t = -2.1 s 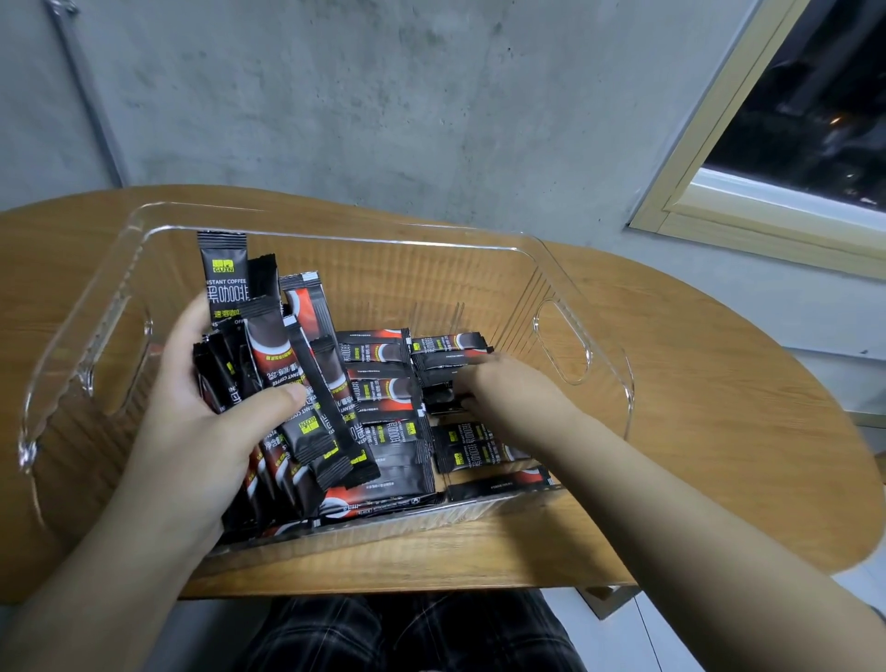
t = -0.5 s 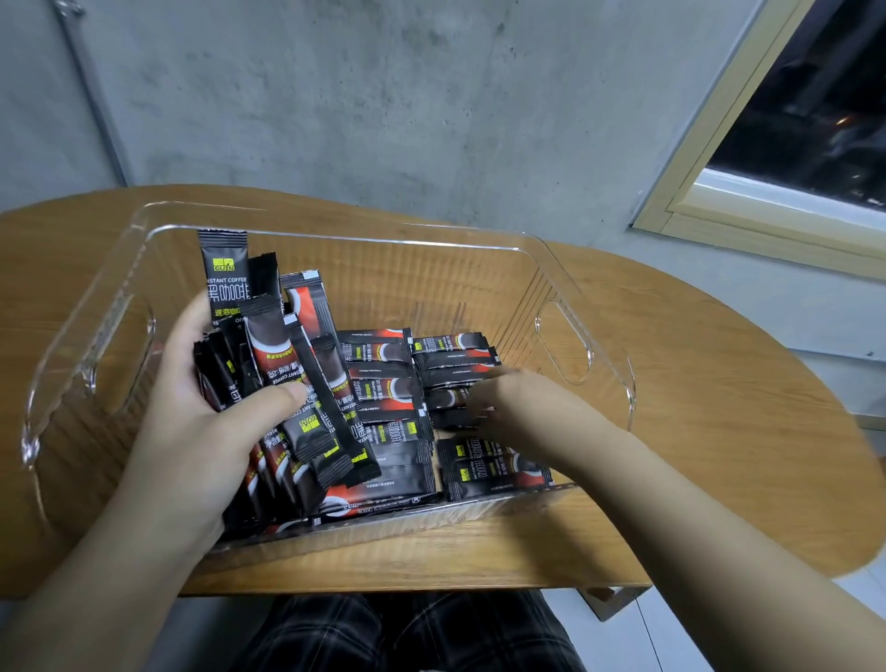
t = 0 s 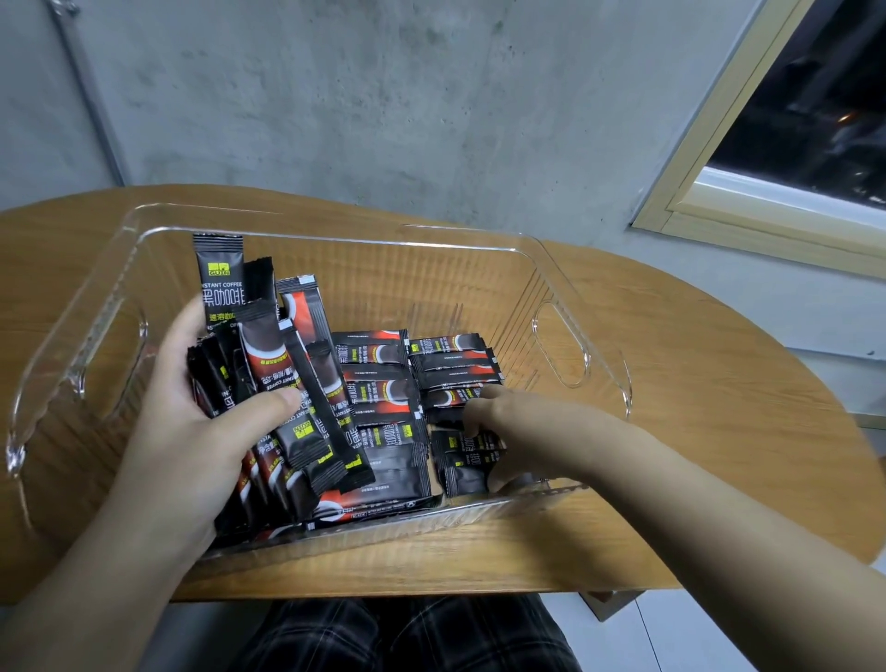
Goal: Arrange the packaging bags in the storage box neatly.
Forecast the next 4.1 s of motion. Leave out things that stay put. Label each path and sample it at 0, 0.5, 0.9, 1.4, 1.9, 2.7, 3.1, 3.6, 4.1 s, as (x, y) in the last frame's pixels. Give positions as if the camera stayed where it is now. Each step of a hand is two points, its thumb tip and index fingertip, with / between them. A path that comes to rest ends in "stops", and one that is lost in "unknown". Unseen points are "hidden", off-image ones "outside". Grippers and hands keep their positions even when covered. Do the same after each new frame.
large bundle of black coffee sachets: (269, 407) (370, 397) (366, 394) (345, 395) (345, 394) (348, 395) (351, 398) (350, 398) (403, 396)
few black and red coffee sachets: (317, 358) (409, 361) (449, 340) (492, 387) (483, 389) (492, 422) (528, 341) (484, 485) hidden
small bunch of black coffee sachets: (228, 301) (351, 294) (355, 296) (328, 296) (329, 296) (333, 296) (335, 297) (337, 298) (391, 296)
left hand: (302, 400)/(244, 327) (386, 378)/(339, 281) (392, 366)/(338, 265) (374, 373)/(309, 272) (376, 376)/(309, 270) (378, 378)/(313, 271) (380, 380)/(316, 273) (380, 382)/(320, 275) (436, 391)/(394, 284)

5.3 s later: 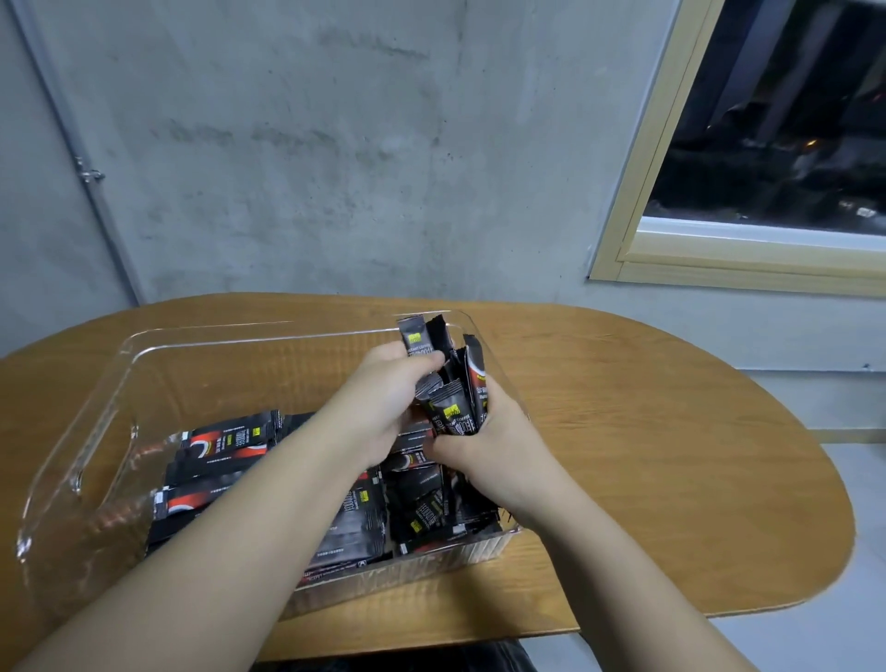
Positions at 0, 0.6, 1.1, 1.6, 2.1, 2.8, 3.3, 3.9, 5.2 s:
large bundle of black coffee sachets: (454, 416) (524, 432) (607, 459) (572, 459) (572, 469) stops
small bunch of black coffee sachets: (425, 358) (375, 391) (441, 487) (438, 474) (440, 470) (438, 459) (444, 438) (448, 438) (458, 451)
left hand: (444, 356)/(454, 352) (373, 360)/(386, 363) (453, 461)/(453, 455) (428, 504)/(420, 479) (423, 494)/(418, 469) (429, 483)/(419, 441) (427, 481)/(420, 450) (423, 460)/(422, 438) (463, 464)/(460, 441)
right hand: (426, 445)/(431, 396) (480, 429)/(494, 396) (566, 453)/(589, 430) (524, 464)/(551, 434) (534, 466)/(557, 436) stops

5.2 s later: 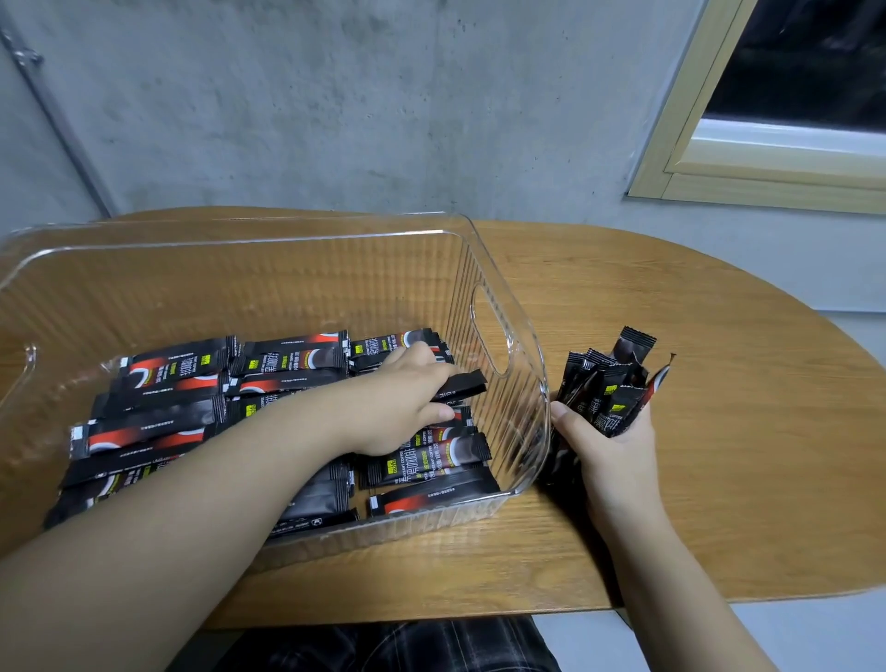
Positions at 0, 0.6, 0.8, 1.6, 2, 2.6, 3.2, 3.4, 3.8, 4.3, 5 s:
small bunch of black coffee sachets: (450, 389) (451, 372) (448, 360) (443, 406) (436, 433) (433, 421) (438, 407) (443, 405) (447, 410) (444, 402) (445, 399)
left hand: (455, 405)/(455, 377) (465, 392)/(465, 333) (468, 383)/(465, 316) (473, 409)/(463, 411) (444, 476)/(433, 417) (430, 424)/(434, 401) (436, 411)/(438, 385) (449, 414)/(439, 384) (443, 419)/(414, 400) (444, 409)/(418, 392) (465, 419)/(431, 386)

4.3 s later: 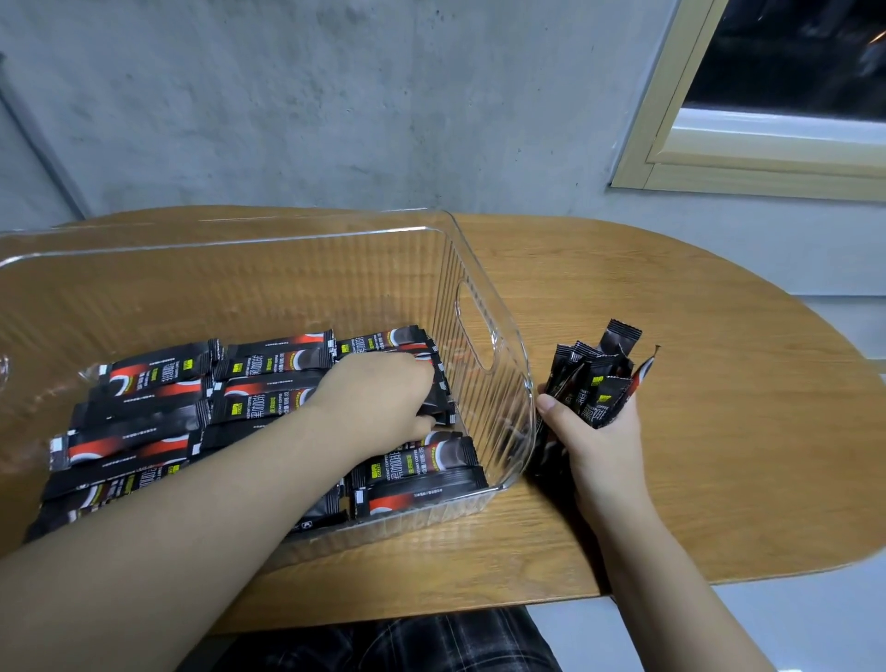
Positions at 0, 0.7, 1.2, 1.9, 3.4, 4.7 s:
small bunch of black coffee sachets: (432, 399) (434, 396) (422, 397) (428, 419) (420, 428) (431, 426)
left hand: (433, 406)/(406, 390) (453, 415)/(419, 383) (424, 415)/(406, 388) (431, 452)/(405, 439) (416, 465)/(388, 439) (437, 471)/(421, 431)

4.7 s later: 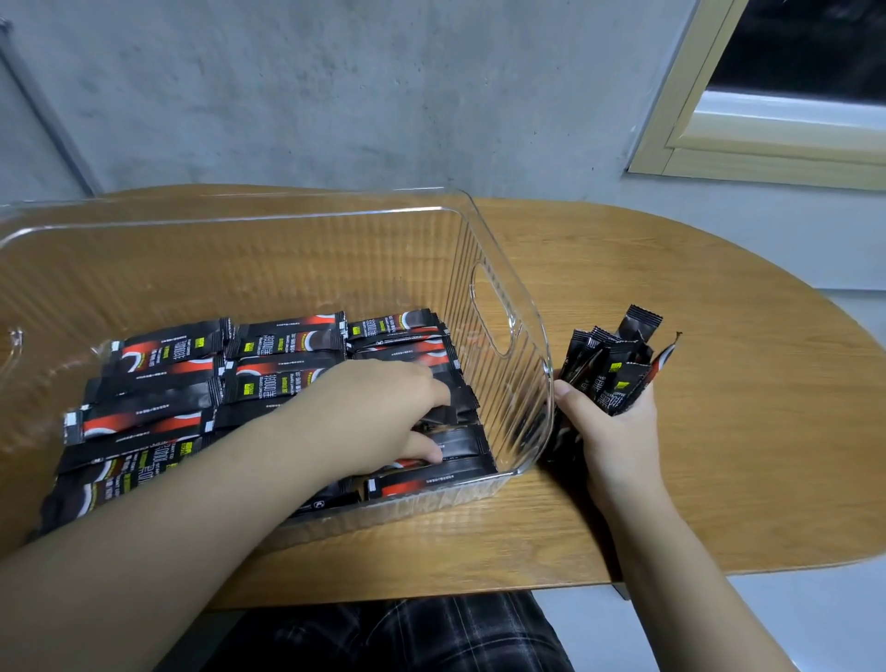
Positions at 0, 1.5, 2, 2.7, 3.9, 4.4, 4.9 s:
large bundle of black coffee sachets: (601, 391) (601, 391) (601, 391) (661, 396) (608, 376) stops
single black coffee sachet: hidden (438, 401) (451, 355) (635, 309) (446, 410) (455, 425) (455, 473)
left hand: (449, 455)/(433, 415) (455, 414)/(456, 386) (487, 360)/(468, 391) (654, 324)/(644, 344) (463, 417)/(449, 418) (463, 422)/(442, 447) (464, 460)/(464, 457)
right hand: (549, 386)/(592, 349) (552, 385)/(591, 349) (551, 387)/(591, 349) (590, 400)/(634, 339) (558, 394)/(593, 352) stops

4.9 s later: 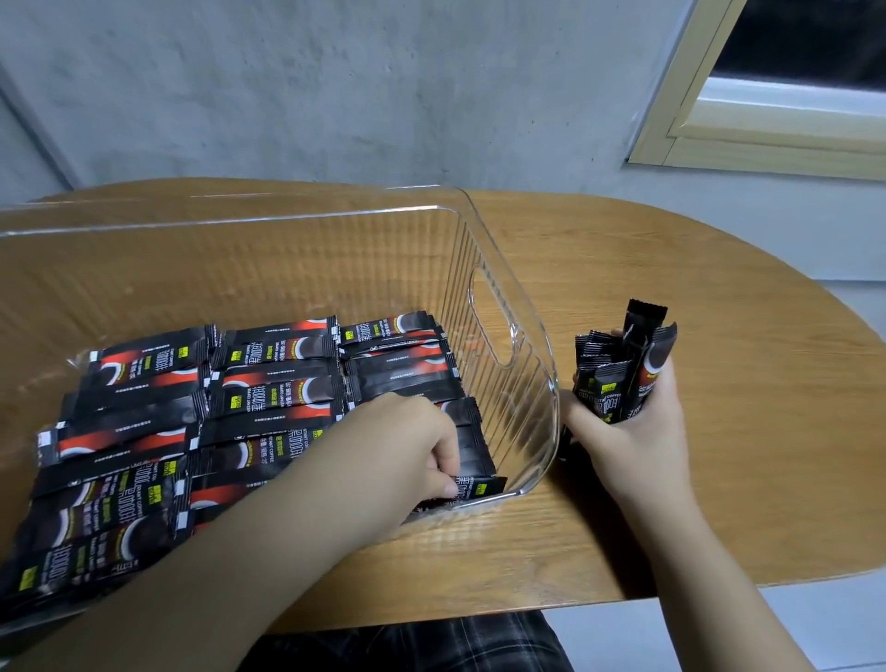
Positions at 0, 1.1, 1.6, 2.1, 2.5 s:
large bundle of black coffee sachets: (616, 382) (619, 407) (617, 417) (603, 442) (595, 469)
single black coffee sachet: (454, 489) (435, 490) (435, 490) hidden hidden
left hand: (463, 476)/(463, 472) (430, 445)/(439, 448) (428, 435)/(460, 408) (656, 435)/(675, 333) (628, 420)/(651, 444)
right hand: (556, 403)/(596, 356) (565, 424)/(602, 373) (566, 441)/(599, 381) (575, 491)/(585, 375) (581, 501)/(581, 375)

